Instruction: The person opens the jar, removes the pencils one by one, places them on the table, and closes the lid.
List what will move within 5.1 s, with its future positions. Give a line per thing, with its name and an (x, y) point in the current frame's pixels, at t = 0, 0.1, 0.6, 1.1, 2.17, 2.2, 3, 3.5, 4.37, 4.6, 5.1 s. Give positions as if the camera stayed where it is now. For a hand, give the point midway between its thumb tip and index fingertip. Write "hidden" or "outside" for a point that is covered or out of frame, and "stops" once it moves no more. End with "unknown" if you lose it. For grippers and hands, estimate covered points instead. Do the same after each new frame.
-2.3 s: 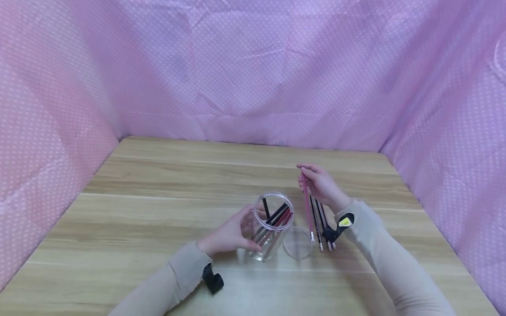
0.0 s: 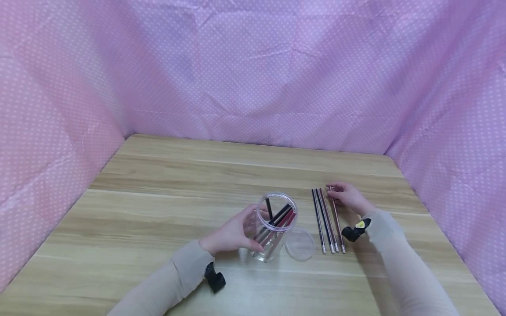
right hand: (327, 190) (326, 191) (326, 192) (324, 193) (328, 188) (328, 188) (318, 186) (311, 187) (304, 198) (301, 207) (300, 222)

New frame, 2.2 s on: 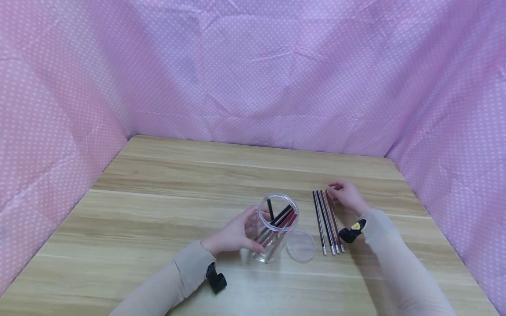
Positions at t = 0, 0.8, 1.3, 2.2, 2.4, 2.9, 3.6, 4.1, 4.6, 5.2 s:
red striped pencil: hidden hidden hidden hidden hidden hidden (279, 230) (276, 230) (270, 230) (268, 229)
right hand: (329, 189) (318, 187) (312, 188) (304, 198) (301, 206) (300, 221) (290, 230) (280, 221) (271, 218) (270, 215)

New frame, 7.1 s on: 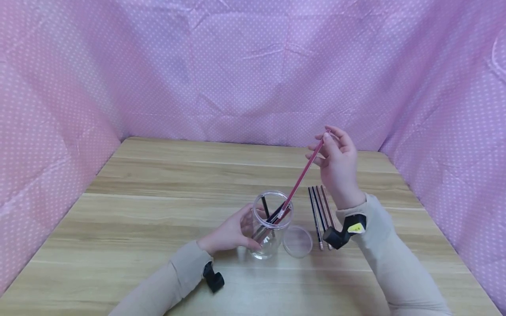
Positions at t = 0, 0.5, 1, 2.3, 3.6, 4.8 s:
red striped pencil: (303, 175) (314, 179) (316, 200) (343, 209) (339, 215) (335, 215)
right hand: (324, 129) (322, 136) (313, 159) (339, 179) (327, 187) (325, 187)

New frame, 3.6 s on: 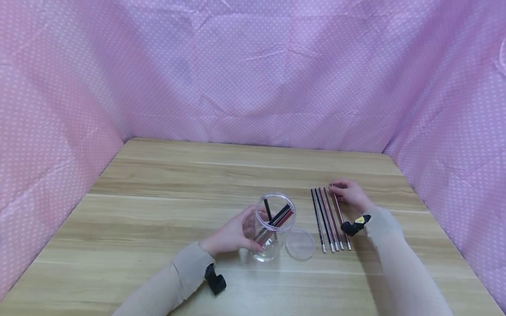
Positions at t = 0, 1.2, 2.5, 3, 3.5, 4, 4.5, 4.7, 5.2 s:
red striped pencil: (341, 218) (337, 217) (326, 197) stops
right hand: (330, 188) (328, 189) (306, 182) (289, 185) (284, 189) (286, 202) (268, 209) (266, 209) (264, 210)

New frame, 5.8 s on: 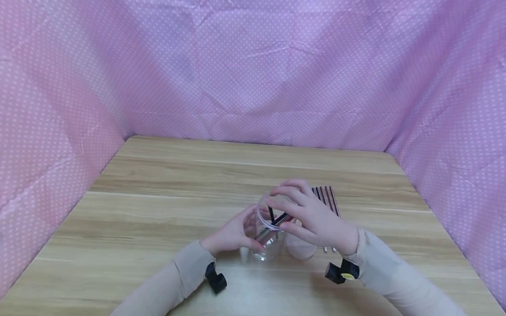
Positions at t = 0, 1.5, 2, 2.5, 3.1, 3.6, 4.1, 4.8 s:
black striped pencil: (273, 219) (267, 218) (269, 220) (267, 218) (276, 201) (275, 196) (273, 196) (288, 178)
right hand: (271, 215) (258, 207) (263, 208) (263, 205) (279, 165) (276, 152) (271, 157) (297, 138)

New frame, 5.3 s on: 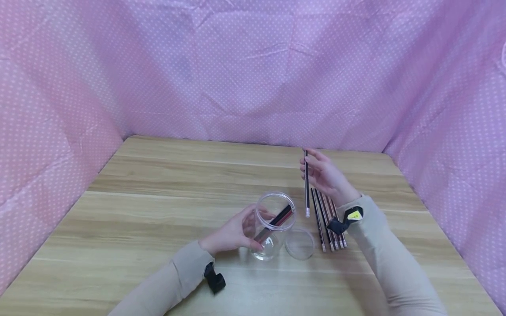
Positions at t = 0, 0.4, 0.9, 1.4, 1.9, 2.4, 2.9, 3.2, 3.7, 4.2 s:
black striped pencil: (307, 184) (312, 197) (333, 205) (348, 210) (346, 216) stops
right hand: (301, 152) (311, 166) (331, 174) (345, 180) (339, 190) (335, 191) (334, 192) (334, 192) (334, 191) (334, 181)

